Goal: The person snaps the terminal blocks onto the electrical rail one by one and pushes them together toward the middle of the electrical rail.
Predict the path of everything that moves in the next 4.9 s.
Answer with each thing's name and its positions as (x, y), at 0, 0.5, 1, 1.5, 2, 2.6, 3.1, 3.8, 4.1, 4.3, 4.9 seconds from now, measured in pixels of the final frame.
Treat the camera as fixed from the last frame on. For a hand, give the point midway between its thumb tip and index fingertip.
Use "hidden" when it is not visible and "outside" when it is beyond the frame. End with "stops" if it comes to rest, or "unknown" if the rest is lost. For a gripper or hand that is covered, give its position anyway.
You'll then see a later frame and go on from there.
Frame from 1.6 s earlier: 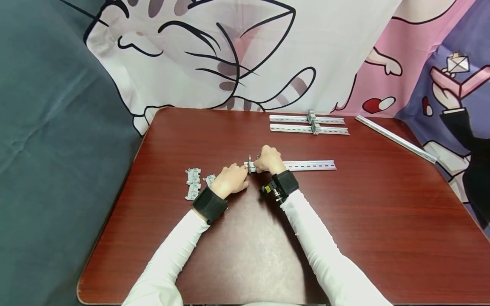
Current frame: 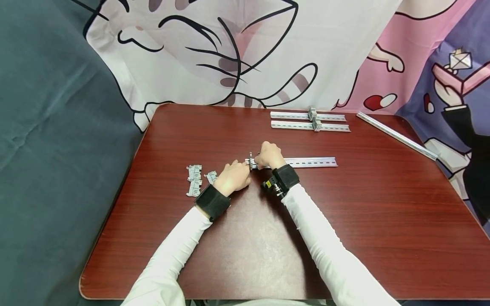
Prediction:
grey terminal block: (211, 177) (211, 177) (211, 177) (211, 177) (214, 177) (228, 174) (262, 160) (314, 152) (322, 161) (320, 160) (319, 158)
left hand: (242, 177) (242, 178) (243, 173) (222, 159) (206, 181) (220, 177) (255, 162) (240, 168) (242, 173) stops
right hand: (253, 160) (253, 160) (254, 161) (269, 151) (290, 148) (291, 151) (265, 158) (309, 155) (319, 160) stops

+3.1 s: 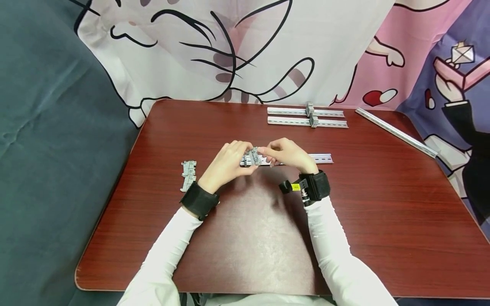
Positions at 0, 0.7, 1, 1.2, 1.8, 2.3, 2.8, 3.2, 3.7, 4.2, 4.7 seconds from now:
grey terminal block: (254, 157) (308, 150) (317, 158) (315, 157) (314, 155) (315, 156) (313, 156) (305, 157) (300, 156) stops
left hand: (248, 159) (233, 165) (236, 169) stops
right hand: (258, 155) (303, 153) (314, 158) (314, 156) (311, 156) (311, 156) (310, 158) (302, 158) (297, 157) (263, 156) (251, 161)

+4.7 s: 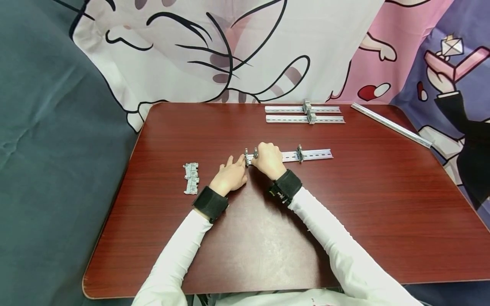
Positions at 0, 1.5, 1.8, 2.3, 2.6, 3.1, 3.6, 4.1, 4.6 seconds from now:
grey terminal block: (256, 155) (292, 154) stops
right hand: (252, 160) (290, 156) (264, 154) (240, 160) (240, 159) (241, 160) (242, 160) (244, 160) (249, 159)

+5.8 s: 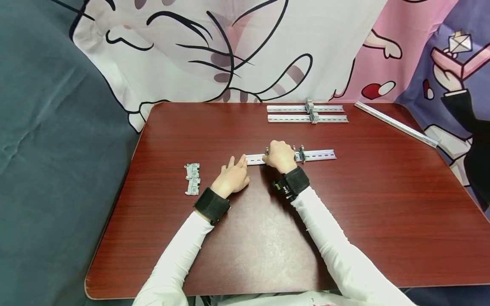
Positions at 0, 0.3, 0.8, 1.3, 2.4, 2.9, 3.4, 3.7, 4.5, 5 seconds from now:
grey terminal block: (267, 154) (271, 154) (274, 154) (281, 154) (289, 154) stops
right hand: (262, 158) (266, 158) (269, 157) (276, 154) (287, 152) (294, 150) (291, 153) (290, 153) stops

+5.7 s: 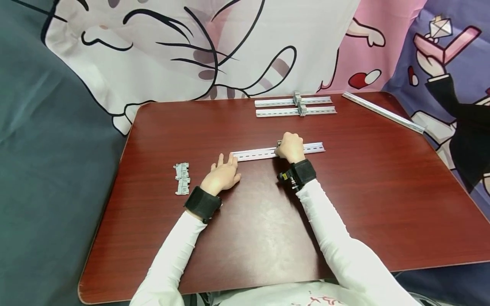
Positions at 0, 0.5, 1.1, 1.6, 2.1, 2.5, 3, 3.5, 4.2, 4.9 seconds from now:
slotted metal rail: (278, 152) (290, 149) (297, 141) (299, 134) (299, 127) (300, 125) stops
slotted metal rail: (384, 112) (384, 112) (384, 112) (384, 112) (384, 112) (384, 112) (384, 112) (384, 114) (388, 121) (396, 134)
grey terminal block: (279, 148) (290, 145) (299, 137) (302, 130) (303, 127) (304, 125) stops
left hand: (233, 165) (227, 168) (217, 188) (211, 209) (205, 217) (202, 221) (203, 229) (202, 230) (206, 228) (208, 229)
right hand: (274, 149) (286, 144) (295, 136) (298, 128) (298, 125) (300, 121) (346, 107) (353, 108) (354, 113) (365, 126)

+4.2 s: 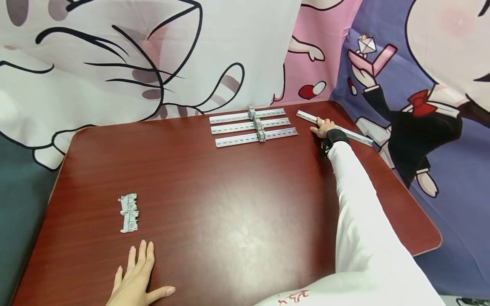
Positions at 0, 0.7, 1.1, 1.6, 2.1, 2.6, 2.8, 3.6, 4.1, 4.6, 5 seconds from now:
slotted metal rail: (335, 128) (342, 140) (345, 149) (335, 155) (309, 160) (290, 161) (281, 161) (248, 165) (233, 171) (226, 178) (227, 176)
right hand: (306, 122) (316, 135) (319, 145) (309, 154) (285, 162) (266, 165) (257, 167) (223, 175) (208, 182) (198, 187) (187, 190)

